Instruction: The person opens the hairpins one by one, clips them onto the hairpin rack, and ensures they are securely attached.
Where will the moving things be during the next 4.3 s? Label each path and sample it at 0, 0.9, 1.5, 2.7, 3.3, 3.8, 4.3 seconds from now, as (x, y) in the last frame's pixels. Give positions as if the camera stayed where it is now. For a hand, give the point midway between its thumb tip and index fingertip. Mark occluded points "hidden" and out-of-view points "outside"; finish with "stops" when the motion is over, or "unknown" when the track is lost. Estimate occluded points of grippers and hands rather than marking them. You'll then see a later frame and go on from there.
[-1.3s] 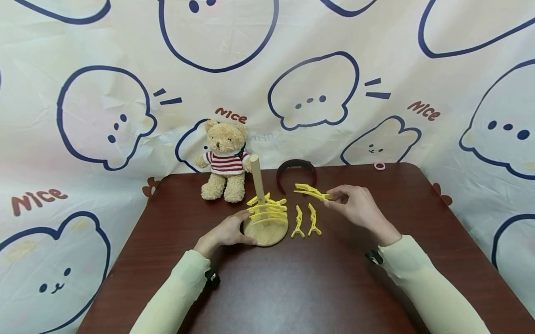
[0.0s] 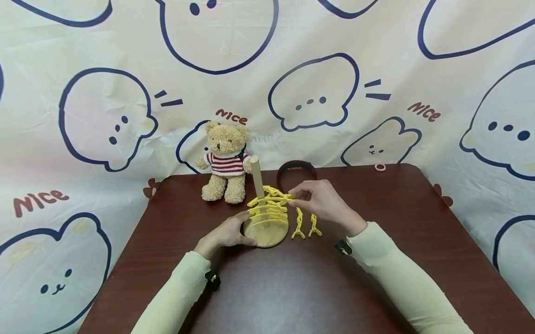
yellow hair clip: (277, 195) (266, 195) stops
right hand: (285, 200) (276, 199) (275, 198) (288, 201) (302, 219) (310, 229) (316, 228)

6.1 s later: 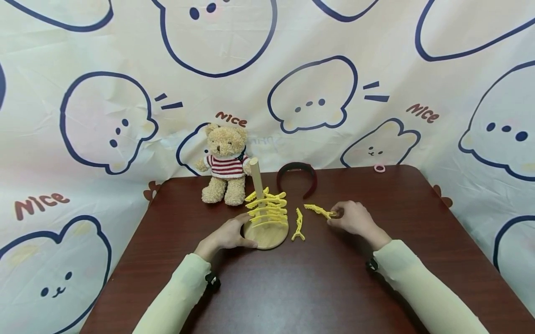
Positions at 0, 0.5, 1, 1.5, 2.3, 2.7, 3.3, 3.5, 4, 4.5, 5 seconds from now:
yellow hair clip: (320, 212) (319, 202) (313, 196) (307, 190) (286, 186) (277, 186) (267, 186) stops
right hand: (325, 218) (324, 207) (321, 200) (316, 196) (298, 191) (288, 191) (277, 189) stops

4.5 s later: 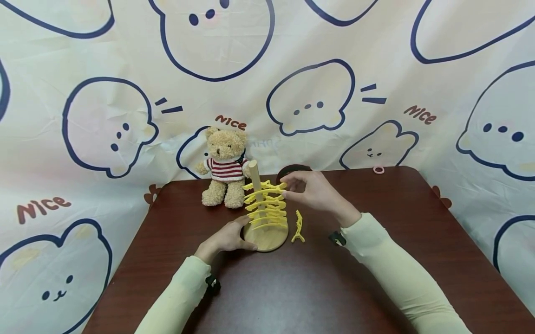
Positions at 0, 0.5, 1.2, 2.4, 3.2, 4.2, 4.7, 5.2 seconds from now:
yellow hair clip: (299, 226) (299, 226) (299, 226) (298, 226) (299, 221) (303, 217) (307, 203) (308, 187)
right hand: (276, 189) (277, 191) (285, 197) (295, 237) (308, 230) (309, 225) (314, 207) (316, 192)

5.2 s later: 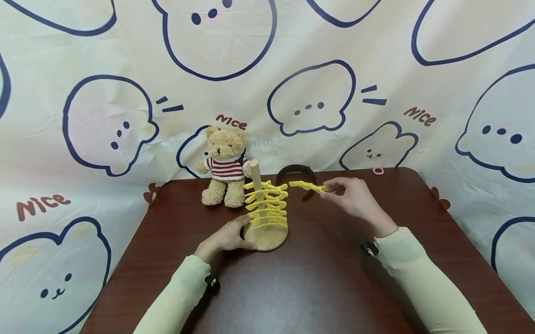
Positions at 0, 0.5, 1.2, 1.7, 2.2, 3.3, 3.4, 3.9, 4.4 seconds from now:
yellow hair clip: (308, 186) (307, 176) (289, 177) (277, 179) (266, 179) stops
right hand: (317, 192) (317, 184) (301, 184) (285, 184) (277, 184) stops

